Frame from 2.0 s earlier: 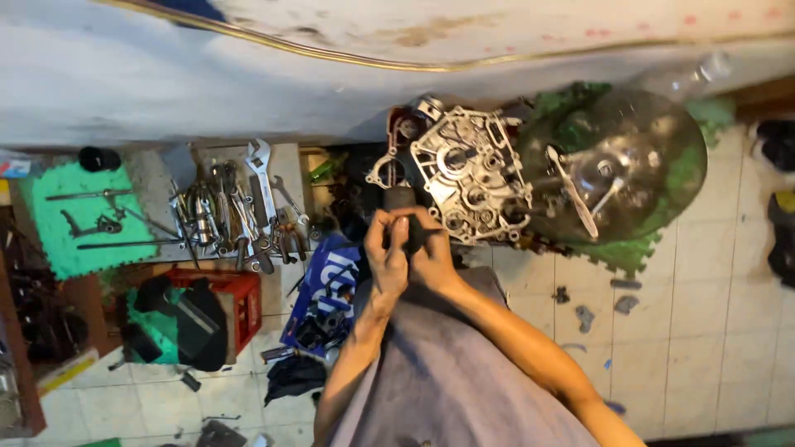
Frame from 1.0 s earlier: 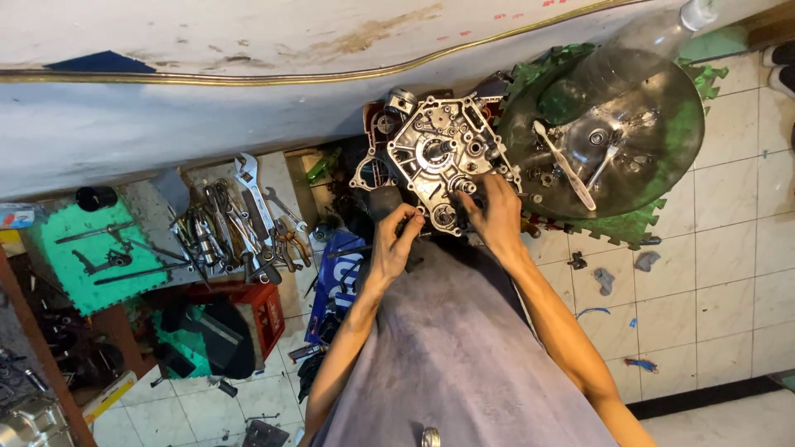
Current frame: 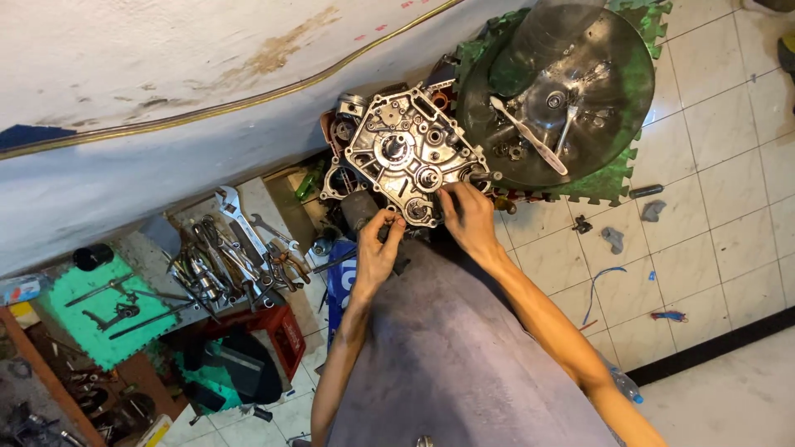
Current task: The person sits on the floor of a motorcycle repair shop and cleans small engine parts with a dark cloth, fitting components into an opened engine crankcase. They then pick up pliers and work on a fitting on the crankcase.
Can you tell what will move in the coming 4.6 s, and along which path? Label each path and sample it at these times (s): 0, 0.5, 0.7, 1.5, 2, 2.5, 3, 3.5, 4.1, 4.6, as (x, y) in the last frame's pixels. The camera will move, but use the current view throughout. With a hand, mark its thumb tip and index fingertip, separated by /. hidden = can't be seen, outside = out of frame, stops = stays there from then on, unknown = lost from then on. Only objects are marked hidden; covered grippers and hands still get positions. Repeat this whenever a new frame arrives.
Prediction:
dark cloth: (386, 232) (389, 229) (387, 224) (422, 195) (422, 182) (434, 162) (427, 154) (446, 159) (441, 170) (447, 186)
left hand: (401, 220)/(400, 224) (404, 216)/(401, 219) (404, 214)/(399, 212) (423, 198)/(426, 179) (427, 194)/(422, 164) (426, 195)/(429, 181) (426, 195)/(426, 183) (425, 193)/(428, 172) (431, 199)/(426, 183) (433, 195)/(434, 173)
right hand: (442, 193)/(445, 185) (425, 181)/(431, 168) (429, 184)/(439, 175) (437, 182)/(446, 164) (435, 176)/(449, 189) (452, 187)/(457, 161) (446, 192)/(445, 171) (445, 171)/(457, 183) (430, 197)/(437, 166) (434, 197)/(447, 184)

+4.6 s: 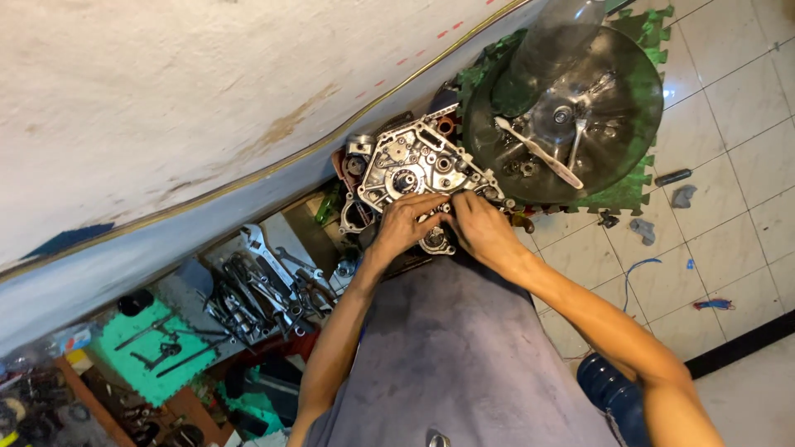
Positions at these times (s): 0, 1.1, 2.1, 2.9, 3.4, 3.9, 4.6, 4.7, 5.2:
dark cloth: (457, 211) (378, 195) (394, 177) (387, 189) (424, 168) (404, 185) (404, 188) (404, 187) (407, 162)
left hand: (445, 219)/(444, 198) (388, 200)/(387, 179) (401, 198)/(399, 196) (398, 203)/(403, 183) (367, 184)/(369, 177) (392, 198)/(392, 177) (389, 194)/(392, 181) (388, 193)/(392, 179) (392, 176)/(385, 159)
right hand: (446, 223)/(457, 210) (424, 195)/(408, 174) (421, 202)/(413, 164) (409, 206)/(396, 173) (438, 194)/(431, 143) (411, 198)/(404, 168) (409, 199)/(403, 171) (410, 197)/(404, 171) (434, 160)/(428, 149)

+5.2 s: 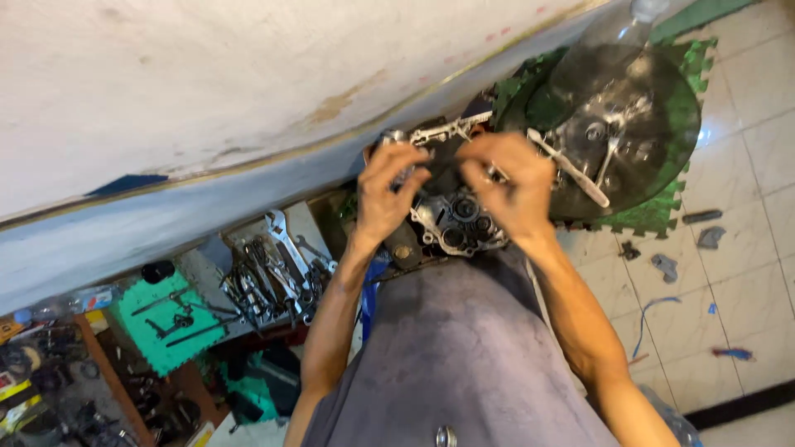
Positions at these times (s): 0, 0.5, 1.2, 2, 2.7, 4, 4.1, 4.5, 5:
dark cloth: (443, 161) (432, 189) (587, 173) (557, 180) (554, 187) (473, 206) stops
left hand: (426, 173)/(423, 157) (415, 190)/(426, 178) (430, 197)/(422, 178) (435, 195)/(429, 175) (433, 195)/(423, 176) (416, 170)/(426, 187) (416, 171)/(427, 187) (417, 171)/(429, 187) (413, 177)/(428, 188)
right hand: (471, 161)/(467, 150) (441, 186)/(445, 166) (590, 175)/(611, 169) (560, 178)/(578, 167) (551, 189)/(568, 178) (474, 172)/(462, 178) stops

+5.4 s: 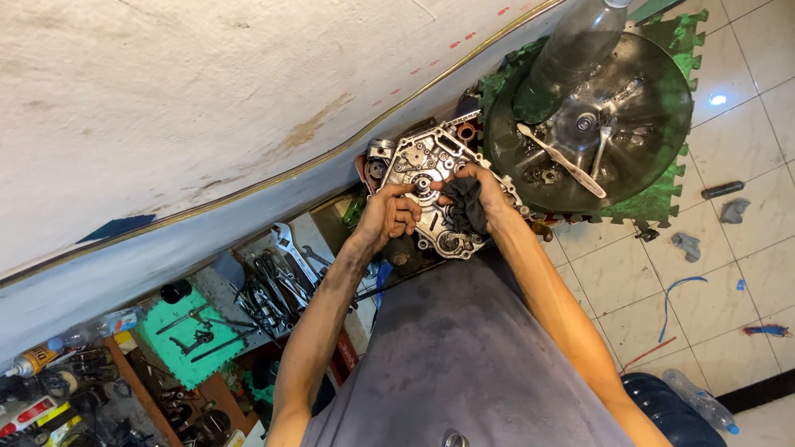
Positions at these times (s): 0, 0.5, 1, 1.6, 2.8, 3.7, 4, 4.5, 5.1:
dark cloth: (463, 205) (467, 205) (468, 205) (463, 209) (463, 214) (482, 225) (471, 233) (478, 222) (527, 210)
small metal sleeve: (422, 185) (424, 185) (424, 187) (422, 190) (421, 190) hidden hidden hidden (441, 243)
left hand: (399, 186)/(418, 187) (403, 185)/(416, 189) (413, 195)/(417, 190) (421, 202)/(410, 185) (424, 198)/(419, 177) (443, 231)/(465, 209) (458, 234)/(472, 223) (463, 226)/(468, 221) (433, 239)/(442, 245)
right hand: (461, 172)/(451, 179) (464, 172)/(452, 177) (469, 170)/(454, 178) (462, 176)/(449, 181) (462, 179)/(448, 186) (493, 228)/(503, 191) (475, 230)/(473, 212) (477, 213)/(487, 195) (545, 193)/(546, 193)

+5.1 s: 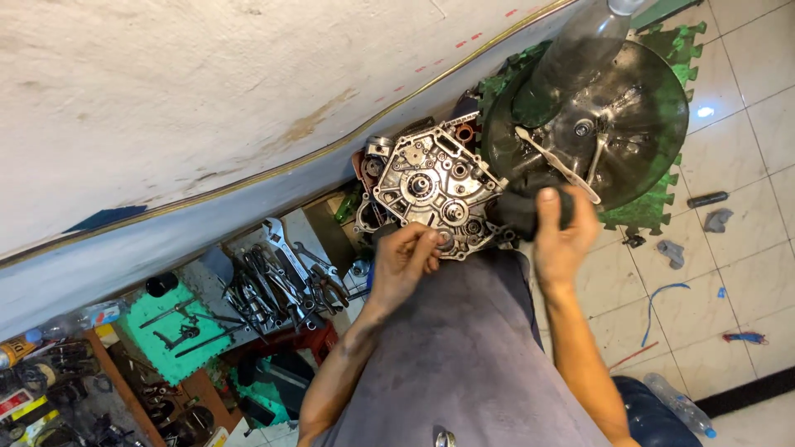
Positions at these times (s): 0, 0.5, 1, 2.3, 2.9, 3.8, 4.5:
dark cloth: (528, 209) (459, 206) (474, 196) (479, 230) (483, 223) (483, 227) (468, 234)
left hand: (433, 235)/(442, 242) (446, 212)/(459, 209) (456, 197)/(456, 187) (455, 214)/(457, 211) (467, 200)/(462, 203) (463, 209)/(471, 214) (458, 205)/(459, 205)
right hand: (547, 191)/(548, 192) (464, 214)/(464, 190) (481, 185)/(481, 176) (472, 221)/(476, 216) (483, 207)/(482, 210) (486, 211)/(484, 213) (472, 219)/(461, 217)

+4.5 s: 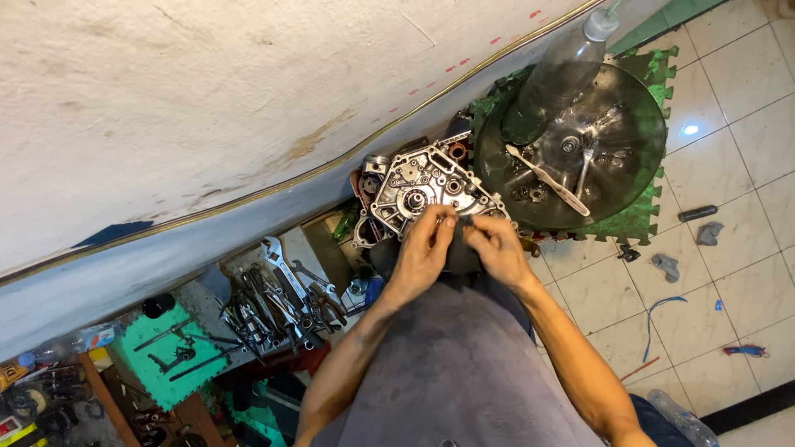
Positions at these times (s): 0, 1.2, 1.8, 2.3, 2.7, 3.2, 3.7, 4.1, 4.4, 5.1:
dark cloth: (461, 248) (454, 225) (471, 228) (453, 216) (459, 231) (456, 224) (459, 219) (478, 200) (456, 225) (498, 194)
left hand: (450, 221)/(451, 220) (442, 229)/(445, 233) (452, 242)/(451, 241) (437, 230)/(430, 232) (455, 239)/(448, 243) (449, 237)/(447, 232) (450, 231)/(443, 228) (435, 230)/(435, 238) (450, 242)/(452, 243) (430, 242)/(431, 251)
right hand: (465, 234)/(454, 231) (461, 236)/(459, 210) (467, 222)/(470, 214) (461, 230)/(460, 206) (461, 233)/(464, 219) (457, 236)/(457, 213) (457, 224)/(458, 224) (503, 209)/(485, 207) (454, 250)/(455, 228) (521, 193)/(512, 183)

